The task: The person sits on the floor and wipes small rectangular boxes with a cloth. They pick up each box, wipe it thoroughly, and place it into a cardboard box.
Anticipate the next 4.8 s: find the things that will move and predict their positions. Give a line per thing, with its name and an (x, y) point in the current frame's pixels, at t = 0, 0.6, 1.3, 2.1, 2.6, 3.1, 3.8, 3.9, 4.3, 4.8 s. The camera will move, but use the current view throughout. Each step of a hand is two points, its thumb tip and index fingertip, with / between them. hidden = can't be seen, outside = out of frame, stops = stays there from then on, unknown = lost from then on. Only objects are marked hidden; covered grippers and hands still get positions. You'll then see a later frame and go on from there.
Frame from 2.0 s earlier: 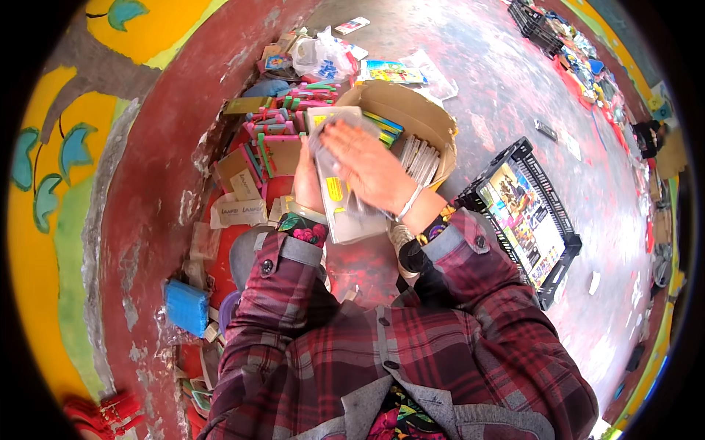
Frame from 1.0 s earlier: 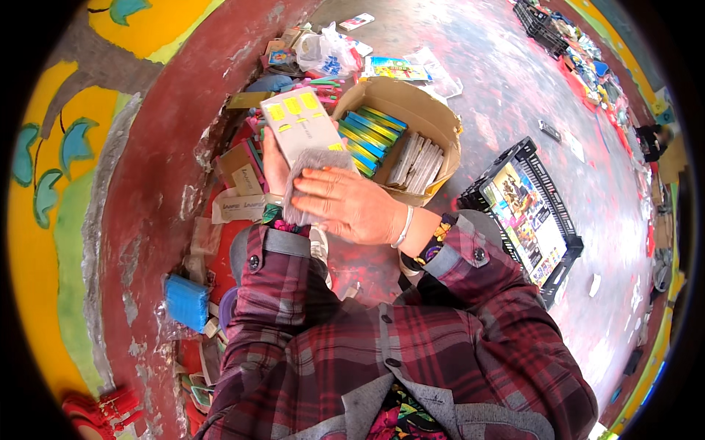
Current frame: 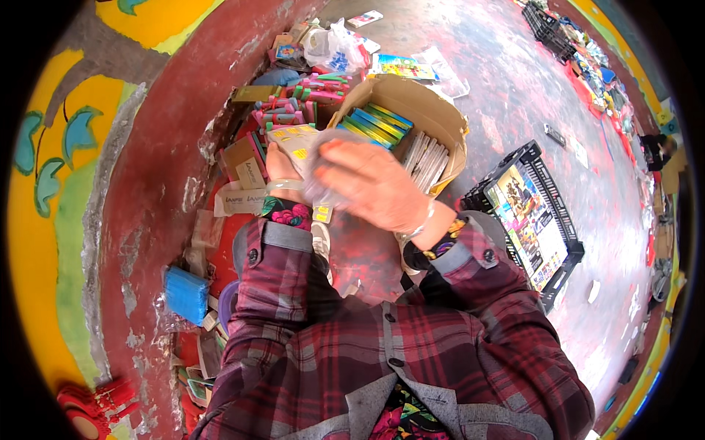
white LANFEI box with yellow labels: (303, 157) (293, 148) (312, 134) (381, 161) (359, 162) (368, 176) (363, 170) (371, 174) (378, 188) (360, 170)
grey-purple cloth: (328, 165) (339, 165) (370, 179) (409, 116) (400, 129) (357, 121) (349, 137) (382, 112) (385, 131) (399, 116)
left hand: (273, 138)/(299, 123) (261, 127)/(291, 104) (277, 115)/(282, 96) (363, 142)/(338, 113) (342, 135)/(368, 132) (328, 135)/(363, 124) (325, 134)/(360, 123) (342, 146)/(374, 136) (361, 157)/(385, 149) (324, 140)/(358, 132)
right hand: (342, 198)/(321, 169) (358, 181)/(339, 156) (365, 153)/(350, 145) (401, 117)/(400, 112) (427, 102)/(407, 102) (357, 147)/(354, 111) (355, 163)/(348, 123) (381, 131)/(388, 95) (388, 127)/(392, 105) (404, 111)/(405, 99)

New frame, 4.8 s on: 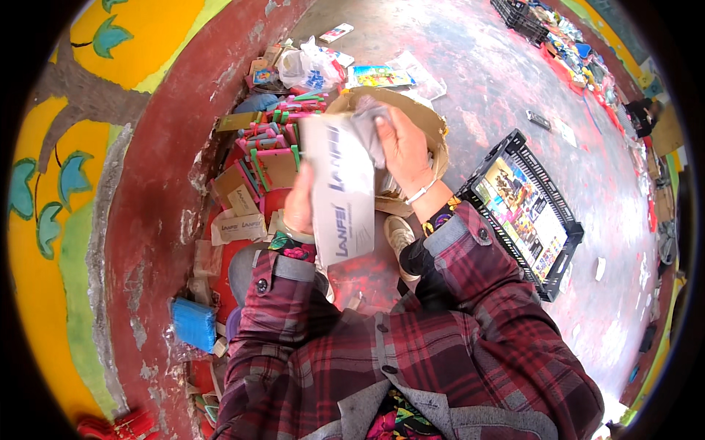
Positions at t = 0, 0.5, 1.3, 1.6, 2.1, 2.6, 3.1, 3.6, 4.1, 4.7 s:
white LANFEI box with yellow labels: (339, 187) (335, 176) (285, 170) (292, 170) (273, 165) (342, 176) (339, 142) (399, 153) (391, 163) (392, 168)
grey-purple cloth: (371, 129) (362, 134) (344, 180) (342, 185) (329, 206) (317, 187) (305, 168) (286, 169) (298, 171) (302, 172)
left hand: (300, 162)/(334, 150) (312, 152)/(325, 141) (257, 167)/(268, 151) (259, 169)/(271, 154) (240, 172)/(252, 156) (314, 149)/(336, 143) (267, 141)/(306, 133) (247, 156)/(270, 147) (261, 160)/(284, 156) (267, 160)/(288, 154)
right hand: (374, 123)/(375, 111) (371, 114)/(356, 108) (339, 159)/(328, 149) (336, 177)/(341, 157) (333, 212)/(331, 197) (363, 125)/(342, 137) (361, 134)/(352, 130) (404, 147)/(399, 147) (394, 166)/(392, 165) (401, 160)/(399, 159)

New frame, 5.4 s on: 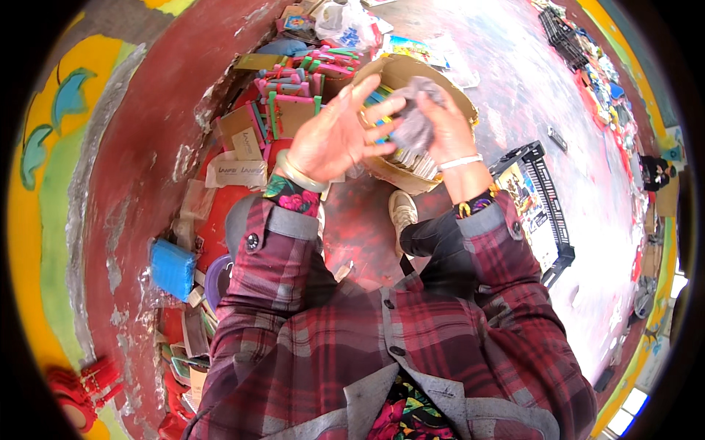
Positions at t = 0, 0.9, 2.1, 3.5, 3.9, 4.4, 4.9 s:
grey-purple cloth: (414, 115) (437, 132) (415, 150) (424, 140) (395, 147) (396, 145) (423, 124)
white LANFEI box with yellow labels: (322, 174) (322, 174) (317, 168) (375, 155) (364, 142) (362, 139) (386, 167)
left hand: (339, 86)/(382, 82) (275, 201)/(278, 202) (297, 169)/(294, 169) (356, 114)/(367, 105) (334, 103)/(346, 92) (348, 109)/(352, 95) (394, 155)/(398, 127)
right hand: (420, 95)/(415, 83) (470, 107)/(434, 93) (439, 127)/(420, 118) (443, 109)/(430, 100) (397, 125)/(395, 106) (390, 136)/(395, 110) (414, 126)/(423, 89)

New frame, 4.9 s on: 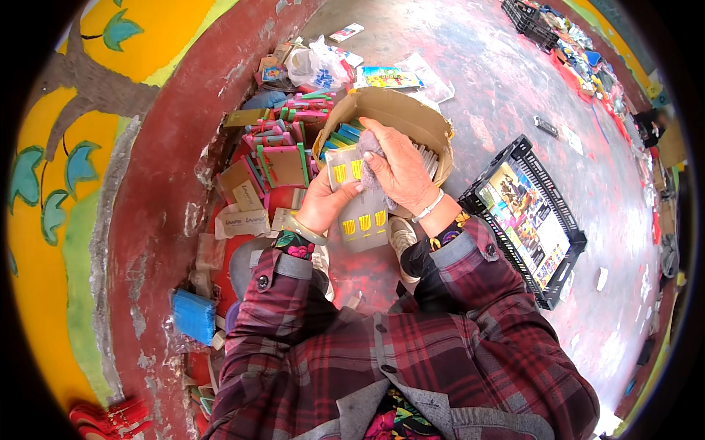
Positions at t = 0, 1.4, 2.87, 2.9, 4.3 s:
grey-purple cloth: (372, 154) (353, 179) (326, 210) (326, 210) (342, 158)
white LANFEI box with yellow labels: (358, 198) (331, 185) (314, 161) (316, 163) (354, 202)
left hand: (359, 187)/(359, 160) (291, 152)/(307, 143) (275, 158)/(316, 139) (279, 159)/(318, 140) (321, 162)/(351, 152)
right hand: (365, 157)/(365, 122) (341, 169)/(349, 139) (324, 222)/(300, 188) (324, 219)/(301, 186) (343, 160)/(333, 128)

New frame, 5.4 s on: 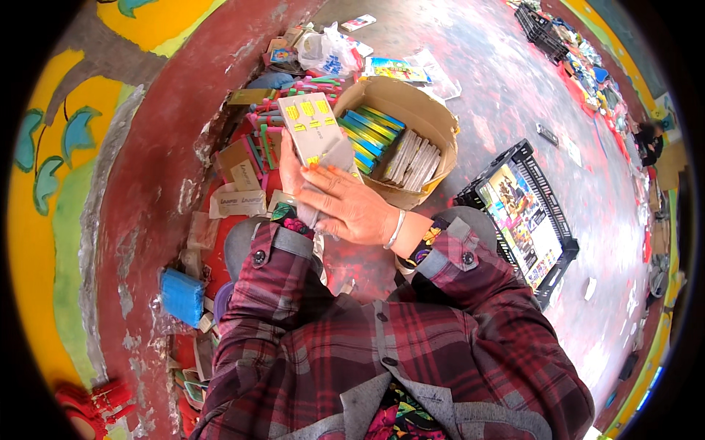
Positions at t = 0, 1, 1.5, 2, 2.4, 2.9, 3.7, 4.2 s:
grey-purple cloth: (323, 187) (389, 130) (355, 185) (366, 176) (332, 195) (371, 121) (364, 130) (346, 151)
white LANFEI box with yellow labels: (317, 143) (372, 177) (315, 148) (316, 139) (323, 136) (366, 180) (364, 182) (352, 159)
left hand: (286, 131)/(323, 116) (368, 156)/(363, 143) (303, 130)/(303, 126) (277, 126)/(322, 107) (287, 128)/(326, 113) (342, 147)/(371, 142) (340, 149)/(364, 144) (320, 151)/(345, 139)
right hand: (324, 222)/(300, 191) (395, 107)/(390, 96) (347, 168)/(354, 141) (362, 156)/(359, 133) (339, 190)/(324, 155) (369, 130)/(371, 99) (360, 134)/(363, 100) (333, 174)/(330, 140)

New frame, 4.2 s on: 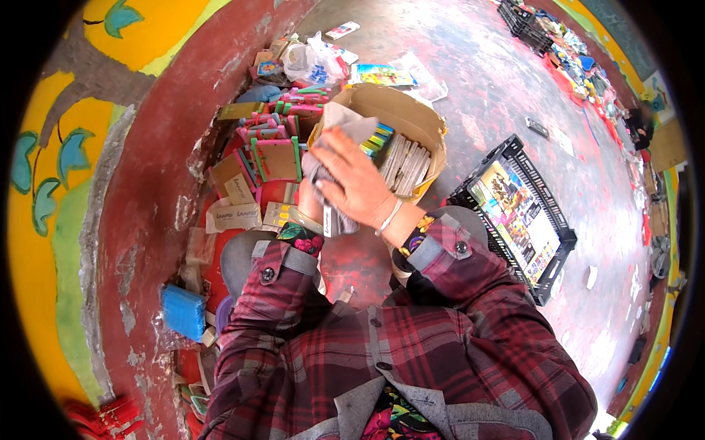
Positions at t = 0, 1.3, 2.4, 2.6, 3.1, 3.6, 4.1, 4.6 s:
grey-purple cloth: (334, 159) (319, 185) (353, 181) (376, 145) (328, 192) (351, 147) (341, 164) (310, 196)
white LANFEI box with yellow labels: (342, 167) (312, 146) (287, 150) (282, 148) (292, 148) (298, 151) (293, 154) (278, 152)
left hand: (310, 161)/(333, 147) (278, 156)/(320, 133) (269, 143)/(270, 132) (263, 145)/(260, 131) (281, 143)/(280, 131) (279, 145)/(282, 134) (273, 151)/(280, 139) (254, 154)/(266, 139)
right hand: (323, 183)/(317, 150) (314, 190)/(304, 158) (348, 168)/(340, 140) (371, 141)/(374, 116) (335, 190)/(324, 182) (355, 146)/(352, 141) (344, 150)/(343, 124) (321, 203)/(311, 179)

